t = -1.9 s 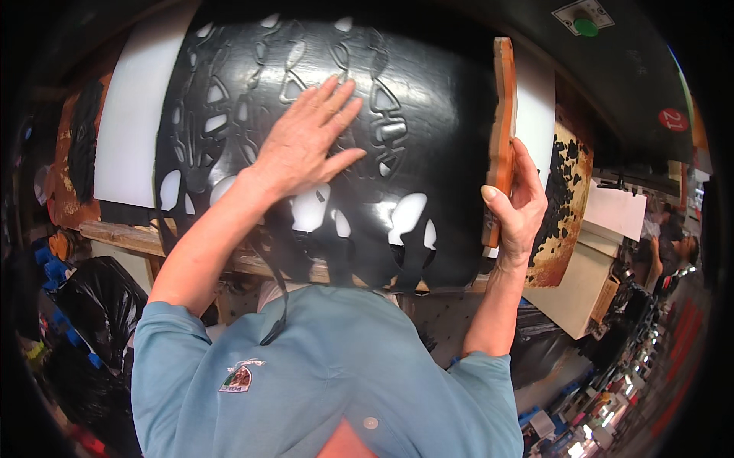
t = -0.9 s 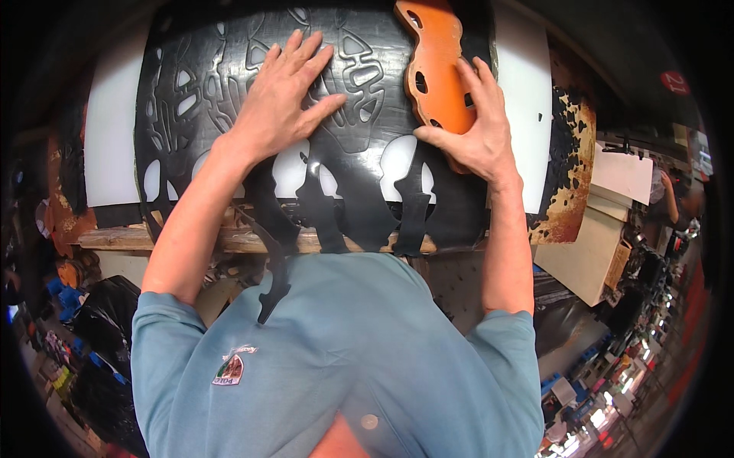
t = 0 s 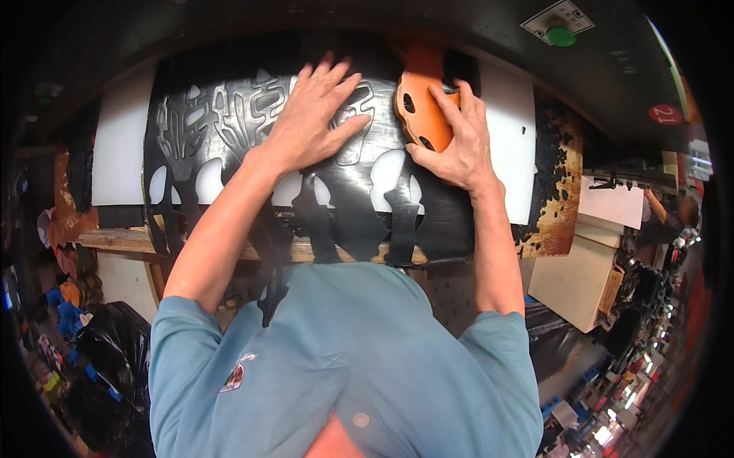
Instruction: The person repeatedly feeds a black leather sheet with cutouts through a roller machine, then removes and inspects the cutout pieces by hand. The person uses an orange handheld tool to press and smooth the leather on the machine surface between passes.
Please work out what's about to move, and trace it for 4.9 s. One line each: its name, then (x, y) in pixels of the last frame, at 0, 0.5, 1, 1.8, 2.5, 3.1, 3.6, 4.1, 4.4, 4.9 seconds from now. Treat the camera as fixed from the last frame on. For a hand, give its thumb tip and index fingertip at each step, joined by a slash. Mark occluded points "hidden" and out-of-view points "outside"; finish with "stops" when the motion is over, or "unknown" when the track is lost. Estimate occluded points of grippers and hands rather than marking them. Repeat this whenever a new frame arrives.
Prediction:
orange cutting die: (425, 97) (434, 110) hidden hidden (458, 111) (479, 112) (501, 115) (604, 158) (556, 165) (532, 157)
large black leather sheet: (312, 143) (303, 161) (338, 193) (337, 172) (311, 152) (324, 146) stops
sliding table with white cutting board: (314, 147) (310, 159) (328, 180) (325, 147) (315, 148) stops
black perforated leather piece: hidden hidden hidden hidden hidden hidden (469, 113) (445, 125) (440, 125) (440, 119)
left hand: (358, 118)/(355, 75) (332, 219)/(320, 224) (342, 179)/(327, 187) (353, 168)/(332, 171) (369, 224)/(357, 217) (413, 156)/(409, 113) (472, 163)/(447, 160) (420, 148)/(409, 171) (416, 141)/(404, 169) (424, 142)/(399, 167)
right hand: (415, 149)/(435, 89) (419, 149)/(458, 115) (564, 166)/(562, 164) (509, 178)/(509, 172) (454, 162)/(493, 119) (481, 155)/(490, 113) (510, 154)/(502, 114) (632, 212)/(605, 148) (586, 193)/(560, 143) (516, 178)/(541, 161)

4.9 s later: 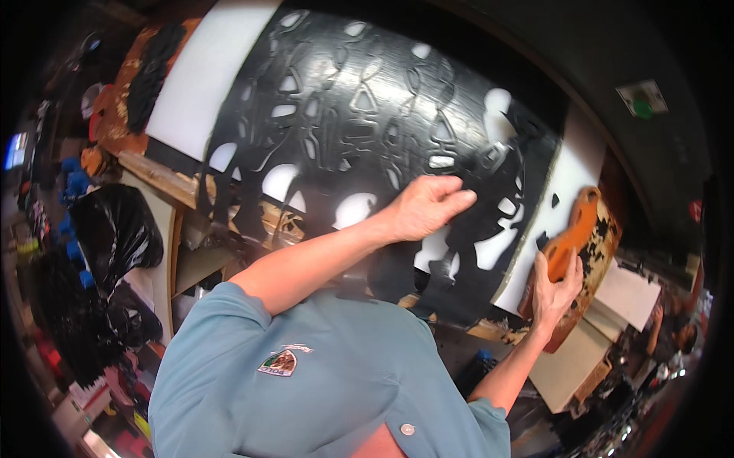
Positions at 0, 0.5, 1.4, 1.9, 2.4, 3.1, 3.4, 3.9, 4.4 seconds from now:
black perforated leather piece: (495, 183) (477, 164) (482, 183) stops
bunch of black leather cutouts: (273, 103) (273, 103) (270, 99) (271, 87) (272, 88) (273, 80) (278, 87) (284, 89) (281, 79)
left hand: (473, 196)/(442, 210) (319, 155)/(320, 137) (227, 134)/(229, 126) (275, 111)/(284, 122) (265, 101)/(273, 120) (270, 112)/(269, 91) (277, 112)/(275, 103) (272, 115)/(269, 102) (284, 108)/(271, 86)
right hand: (545, 254)/(576, 248) (445, 208)/(459, 178) (282, 118)/(281, 122) (279, 107)/(282, 105) (281, 99)/(279, 103) (276, 106)/(273, 102) (295, 93)/(289, 97) (300, 90)/(300, 96) (293, 79)/(288, 83)

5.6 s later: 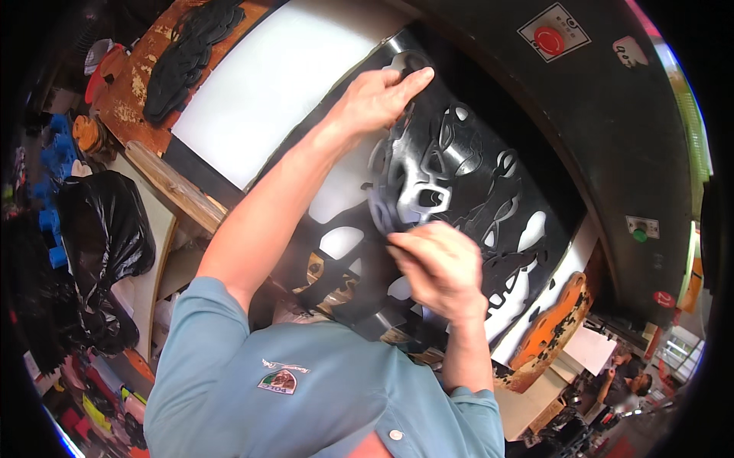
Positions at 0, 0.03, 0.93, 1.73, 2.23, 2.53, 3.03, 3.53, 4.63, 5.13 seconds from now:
bunch of black leather cutouts: (411, 160) (407, 160) (367, 146) (372, 137) (376, 131) (487, 168) (644, 287) (428, 205) (435, 199) (435, 194)
black leather scrap strips: hidden hidden hidden hidden hidden (388, 97) (414, 143) stops
left hand: (425, 84)/(413, 105) (428, 79)/(412, 104) (370, 100)/(363, 97) (387, 95)/(383, 79) (385, 87)/(387, 79) (388, 79)/(389, 84) (374, 93)/(366, 87) (342, 253)/(345, 227) (347, 234)/(362, 252) (354, 244)/(362, 241)
right hand: (415, 246)/(420, 232) (386, 248)/(387, 236) (382, 119)/(394, 95) (388, 118)/(404, 108) (395, 131)/(387, 140) (531, 151)/(510, 142) (664, 289)/(669, 272) (407, 249)/(397, 226) (418, 235)/(417, 210) (419, 242)/(416, 225)

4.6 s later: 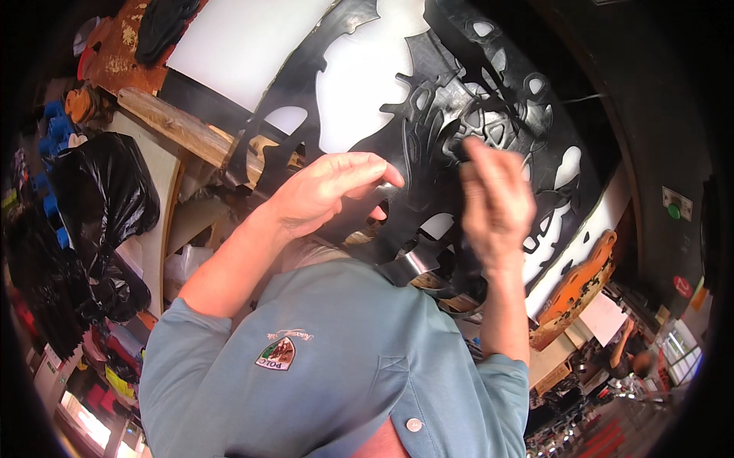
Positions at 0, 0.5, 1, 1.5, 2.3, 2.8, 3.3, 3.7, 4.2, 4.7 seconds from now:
bunch of black leather cutouts: (487, 126) (482, 122) (477, 131) (483, 139) (561, 219) (520, 189) (521, 185) (533, 196) (512, 183) (546, 193)
left hand: (380, 162)/(396, 185) (389, 173)/(397, 171) (469, 179)/(444, 148) (441, 128)/(426, 138) (429, 228)/(438, 220) (467, 225)/(461, 245) (459, 222)/(453, 240) (459, 225)/(458, 233) (470, 220)/(467, 235) (504, 234)/(496, 219)
right hand: (464, 167)/(468, 136) (462, 176)/(459, 157) (494, 163)/(473, 149) (513, 155)/(491, 157) (539, 232)/(544, 218) (482, 236)/(492, 225) (511, 232)/(509, 221) (527, 241)/(543, 231) (477, 243)/(496, 220) (544, 227)/(534, 223)

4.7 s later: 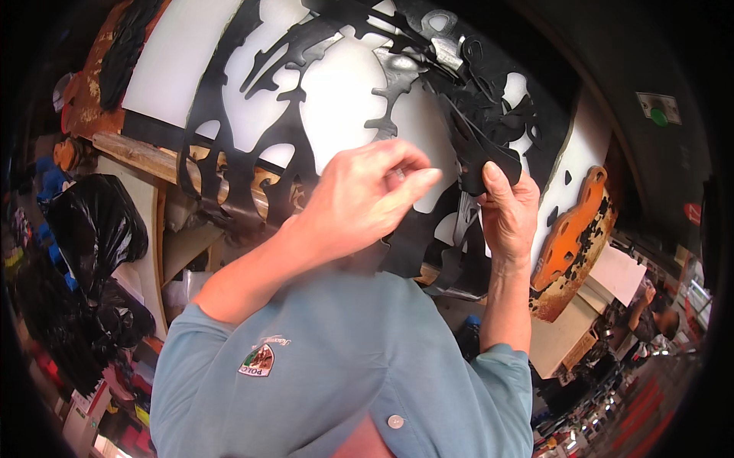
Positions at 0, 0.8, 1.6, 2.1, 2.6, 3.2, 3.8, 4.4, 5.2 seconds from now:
bunch of black leather cutouts: (479, 126) (519, 126) (509, 167) (498, 167) (503, 164) (496, 156) (551, 176) (536, 162) (610, 244)
left hand: (429, 180)/(419, 167) (351, 68)/(355, 98) (433, 199)/(431, 193) (451, 194)/(452, 184) (473, 210)/(484, 171) (462, 181)/(457, 169) (429, 143)/(415, 158) (521, 210)/(506, 158) (387, 86)/(372, 103)
right hand: (488, 165)/(477, 165) (567, 163)/(557, 150) (481, 220)/(489, 203) (462, 225)/(478, 204) (497, 201)/(484, 183) (486, 193)/(481, 174) (590, 217)/(586, 202) (559, 200)/(556, 181) (640, 294)/(643, 279)

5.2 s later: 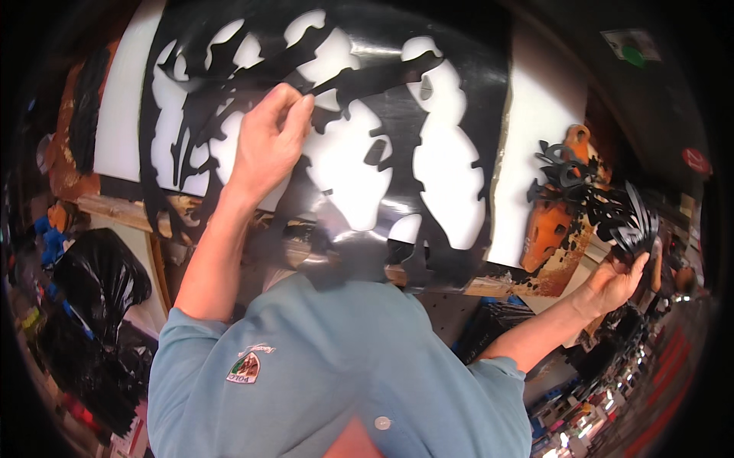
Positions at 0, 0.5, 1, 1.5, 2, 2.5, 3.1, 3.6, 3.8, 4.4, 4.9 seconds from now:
bunch of black leather cutouts: (602, 206) (616, 183) (522, 169) (565, 183) (319, 174) (322, 167) (324, 167) (322, 156) (322, 156) (330, 164) (340, 163)
left hand: (305, 102)/(296, 122) (302, 118)/(309, 95) (337, 156)/(344, 139) (369, 196)/(399, 173) (286, 223)/(322, 214) (273, 221)/(301, 221) (269, 220)/(304, 199) (282, 224)/(306, 197) (305, 222)/(305, 191) (291, 212)/(297, 182) (305, 221)/(318, 197)
right hand: (643, 257)/(645, 238) (666, 243)/(665, 222) (559, 182)/(556, 175) (641, 254)/(659, 231) (328, 301)/(316, 282) (383, 218)/(381, 204) (335, 232)/(341, 200) (337, 226)/(353, 202) (335, 221)/(346, 207) (556, 183)/(538, 188) (399, 208)/(402, 187)

